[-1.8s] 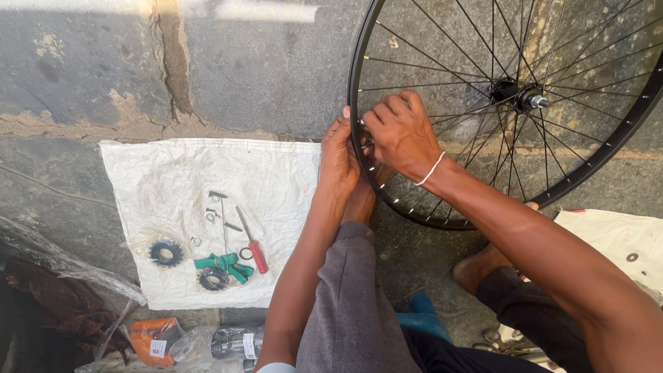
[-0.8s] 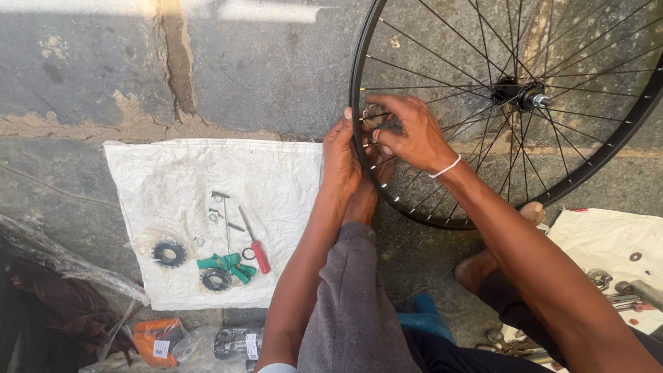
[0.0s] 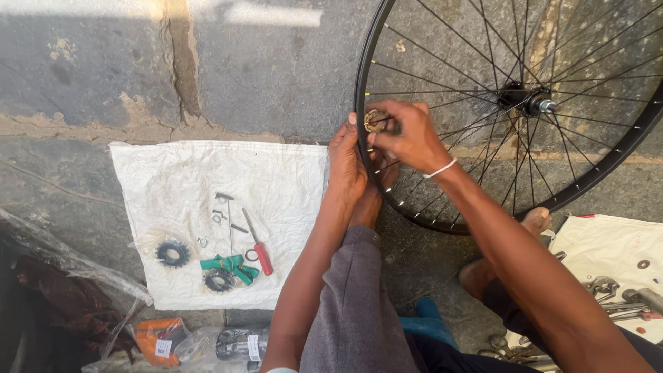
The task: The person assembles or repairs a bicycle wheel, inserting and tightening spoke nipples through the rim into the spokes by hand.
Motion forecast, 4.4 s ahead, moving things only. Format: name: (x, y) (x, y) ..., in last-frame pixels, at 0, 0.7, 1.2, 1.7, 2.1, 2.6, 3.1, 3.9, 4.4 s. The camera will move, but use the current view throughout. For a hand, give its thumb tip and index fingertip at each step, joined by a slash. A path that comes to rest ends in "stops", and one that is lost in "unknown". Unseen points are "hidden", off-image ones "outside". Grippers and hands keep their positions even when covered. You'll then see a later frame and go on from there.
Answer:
left hand: (351, 117)/(363, 118) (350, 115)/(364, 121) (352, 117)/(371, 115) (349, 113)/(365, 119) (348, 109)/(365, 120) (350, 114)/(368, 122) (353, 112)/(368, 121) (352, 113)/(361, 117) (350, 103)/(368, 109)
right hand: (378, 145)/(377, 119) (393, 127)/(376, 97) (372, 133)/(373, 112) (382, 133)/(382, 122) (378, 125)/(382, 116) (380, 137)/(382, 119) (380, 127)/(385, 110) (386, 128)/(379, 116) (383, 129)/(384, 112)

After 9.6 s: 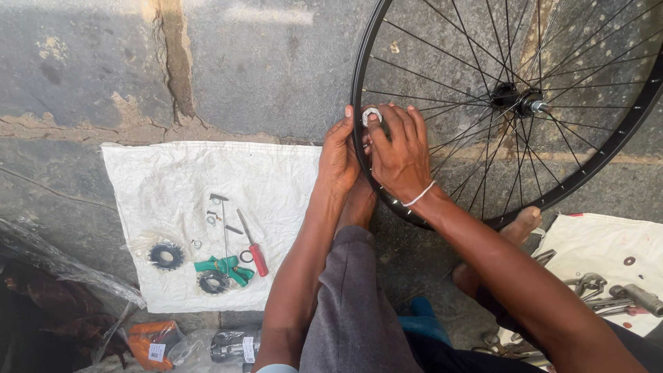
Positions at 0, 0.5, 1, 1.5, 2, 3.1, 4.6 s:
round metal spoke wrench: (372, 118) (402, 111) (371, 121) (369, 122) (372, 119) (369, 119) (389, 112)
right hand: (374, 135)/(373, 116) (396, 124)/(407, 109) (376, 128)/(379, 117) (378, 131)/(379, 114) (372, 126)/(375, 118) (377, 127)/(375, 110) (386, 123)/(393, 113)

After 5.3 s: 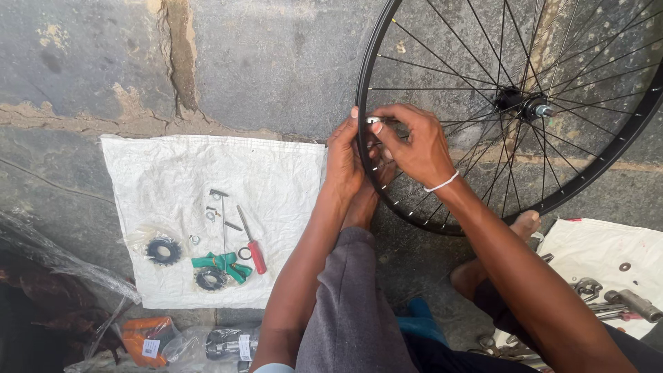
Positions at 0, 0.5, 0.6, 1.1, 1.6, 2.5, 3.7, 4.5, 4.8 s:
right hand: (372, 125)/(373, 111) (381, 128)/(383, 119) (373, 130)/(379, 120) (383, 134)/(383, 123) (384, 124)/(384, 113) (376, 130)/(378, 120) (384, 129)/(378, 113) (377, 121)/(381, 113) (382, 135)/(379, 112)

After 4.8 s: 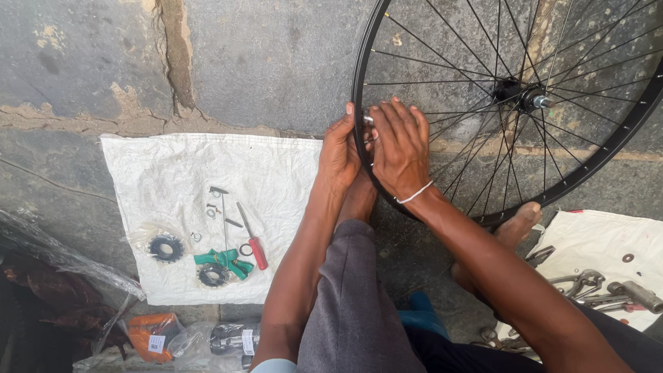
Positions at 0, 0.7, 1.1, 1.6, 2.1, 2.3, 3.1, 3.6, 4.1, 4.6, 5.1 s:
round metal spoke wrench: (369, 120) (376, 114) (382, 109) (394, 115) (374, 110) (372, 111) (367, 114) (373, 109) stops
right hand: (380, 129)/(376, 107) (375, 127)/(379, 118) (391, 115)/(389, 94) (389, 129)/(399, 112) (375, 129)/(373, 98) (377, 128)/(377, 105) (369, 123)/(369, 106) (383, 111)/(379, 98) (371, 128)/(365, 105) (377, 126)/(372, 103) (377, 129)/(374, 112)

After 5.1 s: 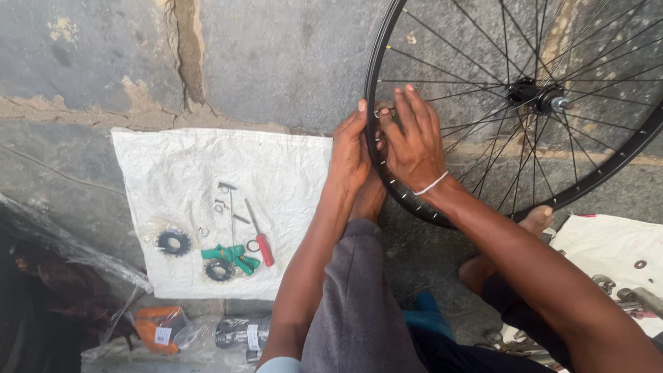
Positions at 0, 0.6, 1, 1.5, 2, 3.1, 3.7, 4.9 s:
round metal spoke wrench: (384, 113) (380, 115) (383, 107) (379, 110) (383, 110) (411, 107) (382, 110) (378, 112)
right hand: (388, 128)/(386, 111) (385, 114)/(384, 103) (389, 124)/(385, 100) (394, 132)/(383, 101) (383, 126)/(383, 105) (406, 112)/(417, 93) (384, 120)/(393, 120) (398, 126)/(394, 111)

